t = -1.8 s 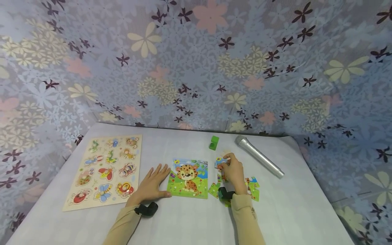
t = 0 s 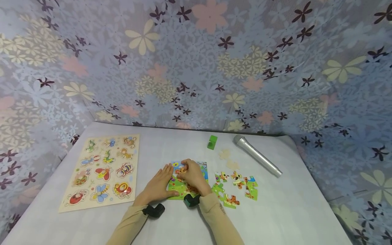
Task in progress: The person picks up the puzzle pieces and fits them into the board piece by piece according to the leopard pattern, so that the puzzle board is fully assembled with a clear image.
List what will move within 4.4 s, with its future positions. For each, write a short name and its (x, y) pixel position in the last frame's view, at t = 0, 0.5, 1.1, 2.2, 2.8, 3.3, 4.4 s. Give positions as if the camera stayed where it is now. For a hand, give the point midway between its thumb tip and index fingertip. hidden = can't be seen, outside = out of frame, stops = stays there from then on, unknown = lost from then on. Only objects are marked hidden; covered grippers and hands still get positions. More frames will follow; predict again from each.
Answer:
jigsaw piece with leopard forehead: (224, 154) (224, 154) (224, 154) (216, 163) (207, 165) (196, 173) (195, 172)
right hand: (184, 168) (183, 166) (228, 149) (222, 160) (217, 162) (204, 167) (199, 175)

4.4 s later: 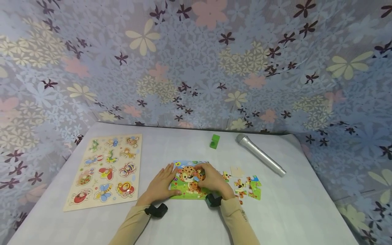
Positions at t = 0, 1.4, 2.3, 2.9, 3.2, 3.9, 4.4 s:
jigsaw piece with leopard forehead: (197, 171) (191, 168) stops
jigsaw piece with blue sky and tree: (236, 172) (236, 172) (236, 172) (236, 172) (236, 172) (236, 172) (233, 164)
right hand: (202, 175) (200, 162) (199, 165) (194, 166) (204, 161) (242, 172) (240, 167)

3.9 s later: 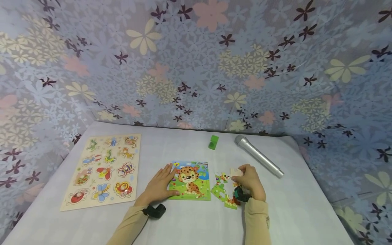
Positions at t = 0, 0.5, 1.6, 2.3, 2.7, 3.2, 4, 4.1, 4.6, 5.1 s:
jigsaw piece with blue sky and tree: (235, 173) (232, 165) (194, 172) (197, 164) (207, 161) (210, 165) (205, 166) stops
right hand: (240, 172) (239, 168) (203, 169) (206, 167) (214, 162) (218, 162) (210, 163) (209, 164) stops

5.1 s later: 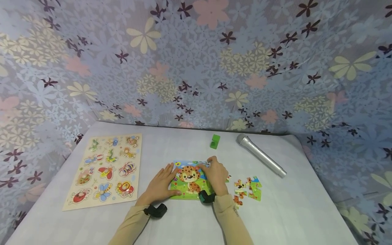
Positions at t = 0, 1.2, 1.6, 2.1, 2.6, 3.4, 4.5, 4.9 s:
jigsaw piece with leopard cheek and grass: (226, 177) (226, 177) (224, 178) (220, 169) (188, 173) (182, 176) (179, 177) (178, 178)
right hand: (208, 163) (231, 167) (230, 172) (228, 165) (199, 170) (190, 175) (186, 175) (228, 163)

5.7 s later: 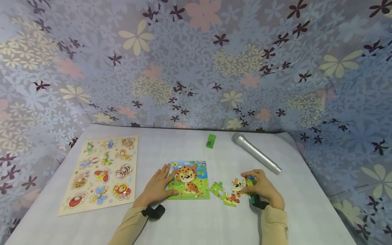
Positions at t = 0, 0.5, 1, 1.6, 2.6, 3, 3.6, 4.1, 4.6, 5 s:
jigsaw piece with leopard nose and mouth: (238, 184) (238, 185) (225, 174) (187, 176) stops
green and blue jigsaw piece with orange tab: (251, 180) (251, 180) (251, 180) (251, 180) (251, 180) (251, 180) (251, 180) (251, 180) (251, 180) (243, 184)
right hand: (245, 182) (241, 185) (231, 169) (195, 169) (194, 170) (194, 171) (194, 173) (210, 161) (251, 168) (249, 175)

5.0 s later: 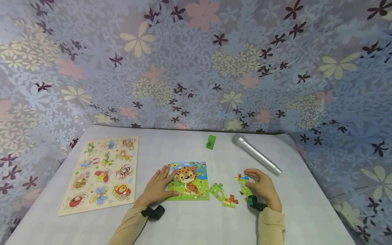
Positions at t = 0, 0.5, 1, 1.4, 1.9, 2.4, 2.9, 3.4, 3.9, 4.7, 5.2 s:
green and blue jigsaw piece with orange tab: (243, 180) (246, 177) (217, 175) (200, 179) stops
right hand: (249, 176) (251, 173) (225, 168) (204, 172) (201, 172) (200, 174) (202, 172) (220, 166) (222, 181) (220, 186) (224, 184)

